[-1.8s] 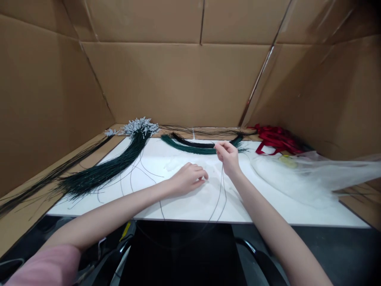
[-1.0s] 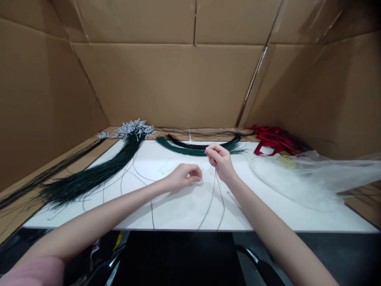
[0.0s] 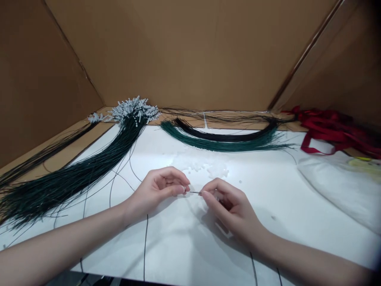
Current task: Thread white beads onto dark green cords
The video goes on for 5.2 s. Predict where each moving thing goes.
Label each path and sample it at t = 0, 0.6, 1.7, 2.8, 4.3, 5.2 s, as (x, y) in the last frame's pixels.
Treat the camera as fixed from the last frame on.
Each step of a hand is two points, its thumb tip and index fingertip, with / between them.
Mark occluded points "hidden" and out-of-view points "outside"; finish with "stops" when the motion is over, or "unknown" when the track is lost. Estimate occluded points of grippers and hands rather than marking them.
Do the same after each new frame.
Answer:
dark green cord with white beads: (198, 192) (197, 197) (197, 200) stops
left hand: (187, 187)/(187, 185) (190, 196)/(191, 191) (191, 198)/(193, 193) (190, 201)/(193, 193) (191, 206)/(194, 198) (191, 205)/(194, 198)
right hand: (204, 193)/(204, 201) (201, 200)/(204, 207) (201, 203)/(204, 210) (201, 204)/(203, 211) (200, 206)/(200, 213) (199, 204)/(199, 210)

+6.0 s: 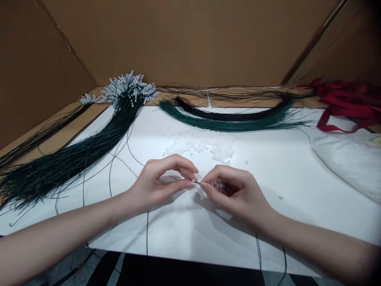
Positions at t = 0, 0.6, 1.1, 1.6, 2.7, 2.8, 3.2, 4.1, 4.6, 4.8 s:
right hand: (204, 187)/(205, 194) (203, 185)/(203, 191) (203, 188)/(202, 194) (203, 189)/(201, 194) (201, 184)/(204, 191) (201, 184)/(205, 191) (199, 191)/(199, 187) (203, 189)/(203, 190) (201, 190)/(197, 190) (201, 188)/(197, 189)

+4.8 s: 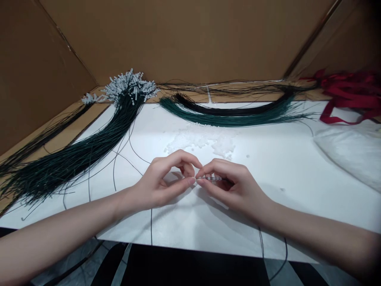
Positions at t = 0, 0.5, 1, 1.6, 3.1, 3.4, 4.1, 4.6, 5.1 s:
left hand: (193, 182)/(200, 169) (192, 181)/(193, 170) (177, 158)/(185, 154) (176, 156)/(176, 157) (191, 179)/(189, 165) (191, 181)/(190, 164) (190, 175)/(190, 165) (192, 186)/(190, 172) (189, 182)/(187, 173)
right hand: (202, 181)/(198, 182) (203, 183)/(208, 187) (203, 180)/(201, 186) stops

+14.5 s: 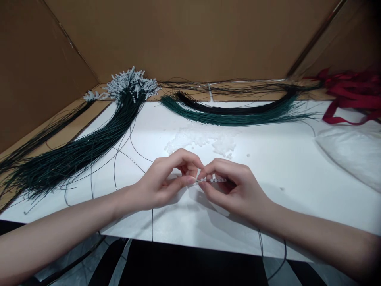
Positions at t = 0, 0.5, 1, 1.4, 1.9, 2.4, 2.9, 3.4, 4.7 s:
left hand: (194, 181)/(201, 170) (195, 182)/(202, 171) (193, 182)/(198, 175) (192, 179)/(196, 174) (193, 180)/(197, 175) (193, 181)/(197, 176) (193, 180)/(196, 175) (181, 159)/(185, 156) (176, 153)/(178, 152)
right hand: (204, 184)/(201, 184) (207, 185)/(204, 187) (206, 188)/(206, 190) (207, 189)/(205, 188) (213, 192)/(203, 188) (213, 192)/(201, 187) (204, 184)/(201, 188) stops

